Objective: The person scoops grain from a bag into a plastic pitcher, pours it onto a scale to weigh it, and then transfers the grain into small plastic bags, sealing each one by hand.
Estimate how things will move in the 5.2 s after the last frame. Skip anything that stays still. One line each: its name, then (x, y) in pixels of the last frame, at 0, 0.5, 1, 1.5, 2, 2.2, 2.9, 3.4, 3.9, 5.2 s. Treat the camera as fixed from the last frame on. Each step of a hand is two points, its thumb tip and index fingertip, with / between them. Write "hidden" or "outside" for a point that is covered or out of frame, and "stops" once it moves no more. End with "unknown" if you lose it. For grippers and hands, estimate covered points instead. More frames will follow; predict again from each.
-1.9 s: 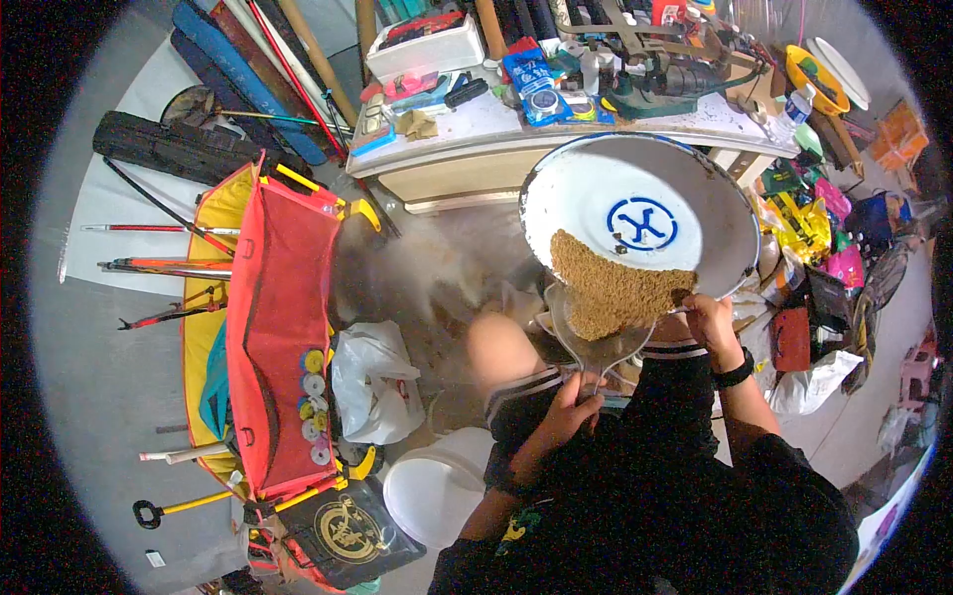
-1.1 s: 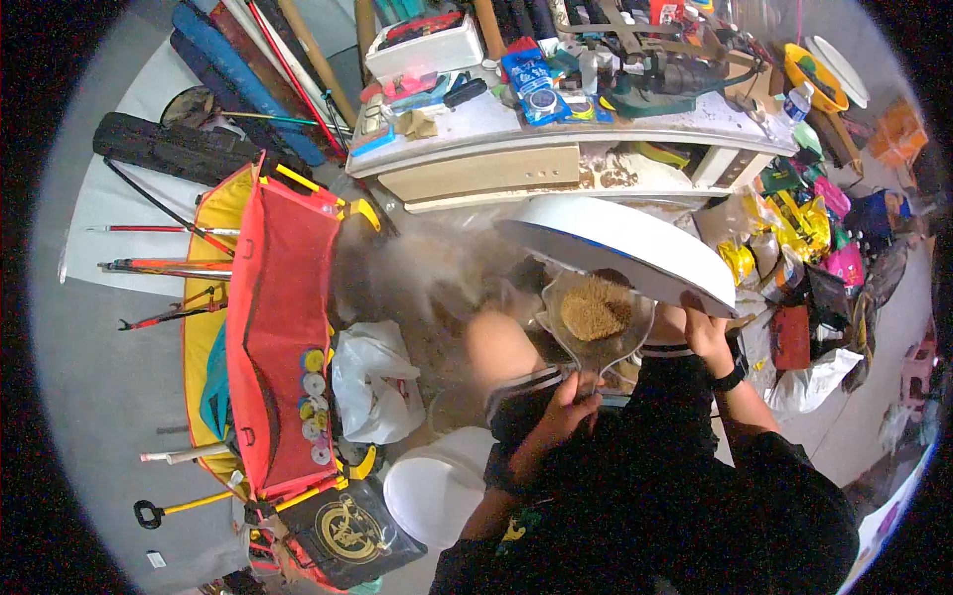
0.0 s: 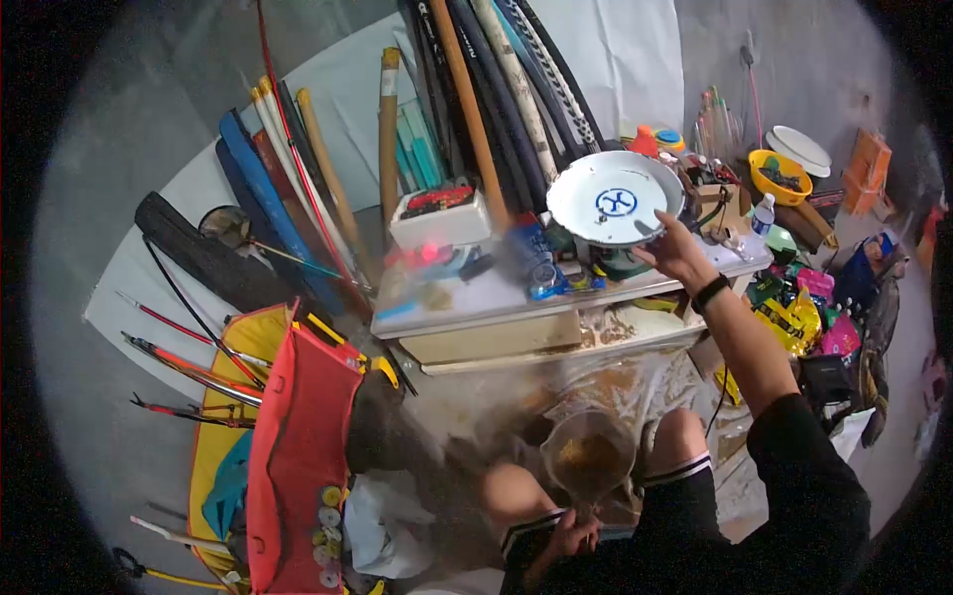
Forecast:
clear plastic pitcher: (590, 457) (584, 458) (585, 462) (590, 481) (581, 499) (587, 505) (599, 492) (648, 465) (643, 386) (612, 430)
small clear zip bag: hidden hidden hidden hidden hidden hidden hidden (575, 495) (570, 469) (571, 466)
left hand: (590, 520)/(598, 511) (588, 519)/(588, 511) (589, 528)/(592, 519) (595, 546)/(595, 535) (585, 560)/(585, 550) (588, 561)/(587, 553) (604, 558)/(606, 546) (659, 526)/(654, 508) (571, 469)/(566, 466) (555, 452)/(554, 452)
right hand: (657, 211)/(641, 219) (644, 186)/(636, 203) (706, 305)/(723, 284) (737, 435)/(746, 418) outside unknown

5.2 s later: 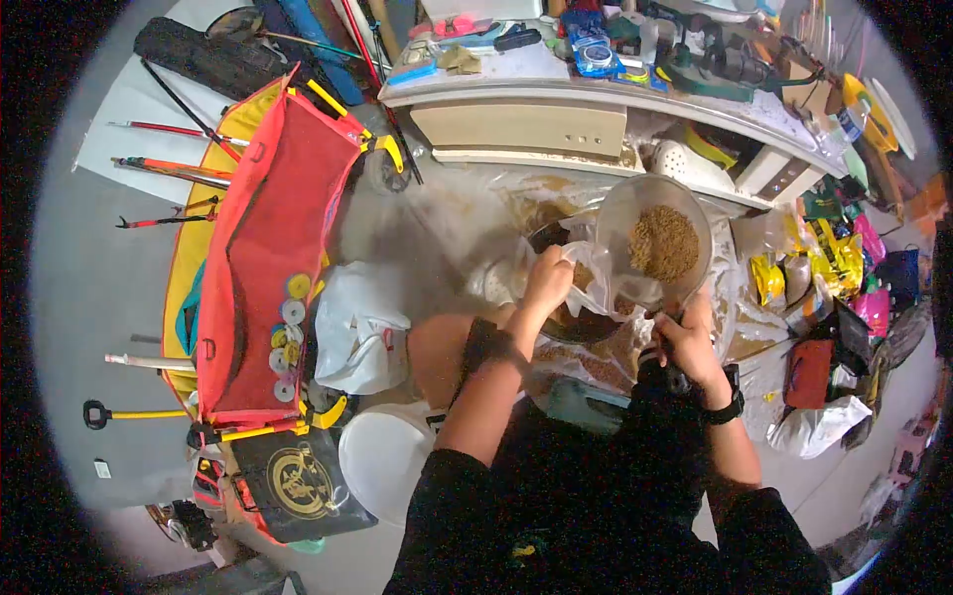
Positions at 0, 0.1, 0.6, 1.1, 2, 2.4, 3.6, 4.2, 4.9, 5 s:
clear plastic pitcher: (654, 238) (646, 246) (644, 253) (646, 254) (638, 248) (640, 254) (629, 260) (665, 245) (646, 239) (640, 240)
small clear zip bag: (584, 280) (591, 287) (593, 295) (603, 302) (601, 299) (604, 301) (600, 293) (597, 292) (603, 305) (607, 306)
left hand: (567, 257)/(566, 258) (576, 262)/(573, 266) (583, 267)/(578, 272) (588, 271)/(581, 275) (587, 268)/(583, 269) (587, 269)/(582, 269) (588, 278)/(586, 271) (586, 276)/(581, 272) (598, 284)/(593, 282) (600, 285)/(595, 285)
right hand: (659, 310)/(652, 315) (656, 320)/(651, 323) (657, 333)/(660, 311) (659, 339)/(659, 312) (653, 333)/(656, 312) (652, 337)/(658, 321) (633, 355)/(645, 332) (646, 341)/(660, 312) (655, 295)/(671, 274) (660, 297)/(672, 280)

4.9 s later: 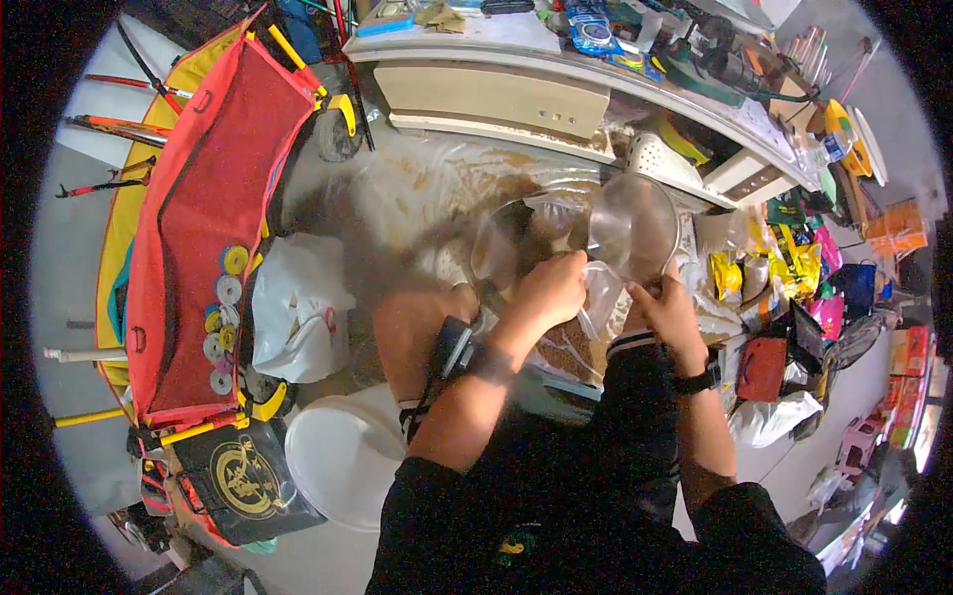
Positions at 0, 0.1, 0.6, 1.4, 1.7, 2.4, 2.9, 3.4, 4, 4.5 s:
clear plastic pitcher: (633, 228) (629, 229) (635, 236) (622, 241) (623, 227) (661, 211) (632, 200) (589, 165) (632, 204) (648, 184)
small clear zip bag: (599, 297) (602, 299) (605, 303) (610, 313) (624, 314) (631, 340) (603, 370) (625, 401) (753, 229) (627, 229)
left hand: (585, 272)/(578, 270) (587, 274)/(580, 273) (593, 276)/(586, 275) (606, 283)/(599, 283) (606, 283)/(601, 281) (605, 307)/(624, 288) (644, 280)/(658, 279) (597, 243)/(609, 250) (620, 274)/(623, 289) (617, 291)/(620, 304)
right hand: (639, 287)/(655, 266) (646, 290)/(658, 273) (665, 301)/(673, 277) (620, 317)/(635, 311) (637, 302)/(632, 316) (663, 315)/(653, 326) (628, 341)/(619, 340) (661, 374)/(644, 378) (842, 184)/(817, 163) (677, 225)/(670, 204)

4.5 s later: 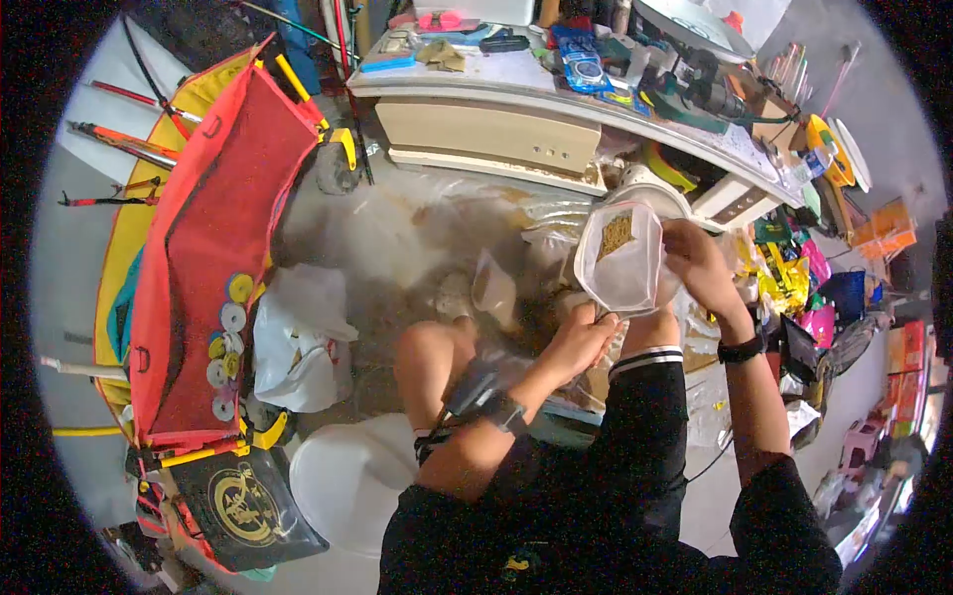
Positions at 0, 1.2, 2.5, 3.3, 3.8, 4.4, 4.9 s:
clear plastic pitcher: (640, 216) (600, 270) (642, 267) (649, 280) (647, 290) (651, 297) (646, 301)
small clear zip bag: (622, 259) (622, 251) (673, 327) (684, 325) (685, 314) (681, 292) (682, 293)
left hand: (614, 316)/(618, 328) (603, 322)/(601, 336) (612, 327)/(602, 342) (612, 336)/(607, 348) (618, 341)/(613, 358) stops
right hand: (667, 252)/(660, 234) (605, 309)/(595, 272) (701, 375)/(692, 340) (719, 356)/(710, 305) (720, 343)/(710, 297) (724, 320)/(719, 290) (716, 310)/(720, 258)

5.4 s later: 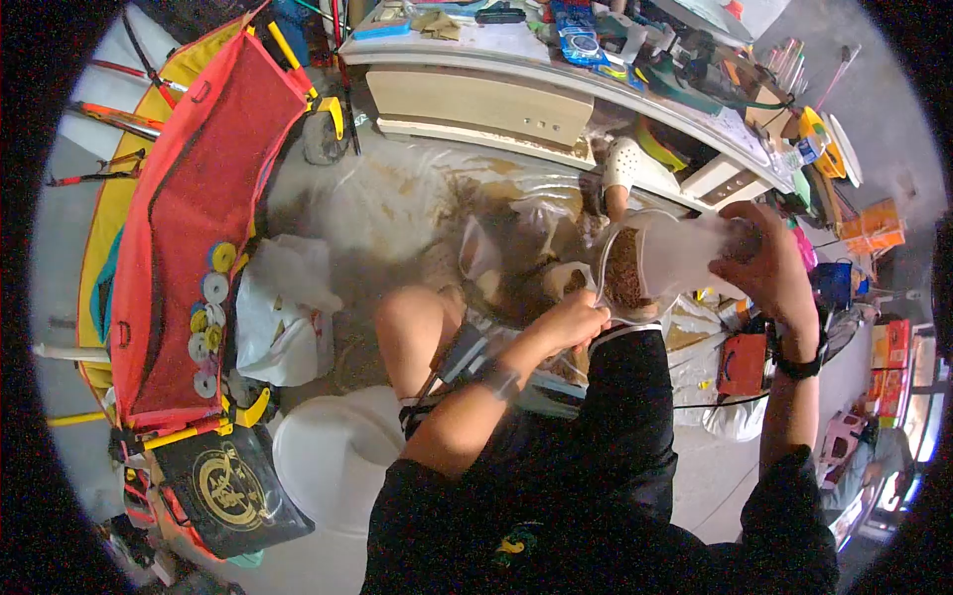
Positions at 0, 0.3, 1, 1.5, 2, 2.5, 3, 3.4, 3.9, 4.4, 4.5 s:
clear plastic pitcher: (637, 266) (638, 265) (630, 267) (631, 269) (630, 268) (633, 266) (618, 234) (581, 189) (553, 156) (587, 188) (603, 200)
small clear zip bag: (691, 254) (681, 254) (668, 259) (665, 264) (667, 269) (666, 277) (706, 268) (658, 291) (595, 264) hidden hidden
left hand: (607, 311)/(604, 326) (605, 310)/(604, 325) (605, 309)/(602, 325) (604, 310)/(600, 323) (602, 314)/(596, 326) (604, 312)/(597, 326) (590, 285)/(588, 301) (559, 243)/(560, 261) (534, 211)/(537, 228) (563, 238)/(565, 254) (576, 253)/(579, 270)
right hand: (726, 265)/(736, 213) (722, 260)/(720, 226) (708, 244)/(702, 237) (709, 248)/(710, 243) (727, 252)/(727, 243) (720, 262)/(725, 259) (751, 280)/(742, 258) (700, 305)/(682, 296) (597, 311)/(597, 294) (586, 313)/(570, 307) (602, 295)/(581, 293)

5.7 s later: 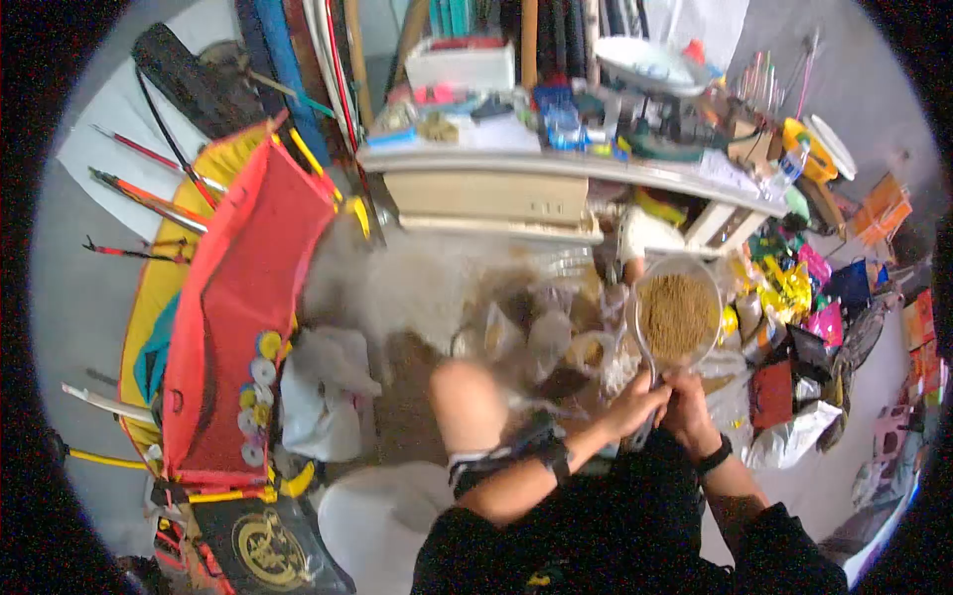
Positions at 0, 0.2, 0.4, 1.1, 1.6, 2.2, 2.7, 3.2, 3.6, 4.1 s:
clear plastic pitcher: (677, 312) (680, 321) (679, 315) (647, 187) (657, 205) (660, 204) (668, 203) (674, 201) (661, 214) (634, 220)
small clear zip bag: (590, 354) (590, 354) (590, 354) (589, 353) hidden hidden (564, 375) (563, 340) (556, 317) (579, 314)
left hand: (672, 386)/(674, 379) (673, 406)/(675, 404) (674, 409)/(672, 410) (601, 345)/(598, 334) (606, 334)/(600, 325) (611, 342)/(605, 332) (577, 336)/(580, 334) (571, 304)/(570, 304) (558, 278)/(563, 276) (579, 268)/(583, 269)
right hand: (671, 372)/(659, 383) (669, 384)/(668, 411) (666, 389)/(667, 412) (668, 255)/(662, 262) (673, 253)/(661, 262) (674, 250)/(662, 257) (682, 251)/(670, 260) (683, 252)/(680, 263) (665, 272)/(667, 268) (628, 286)/(642, 266)

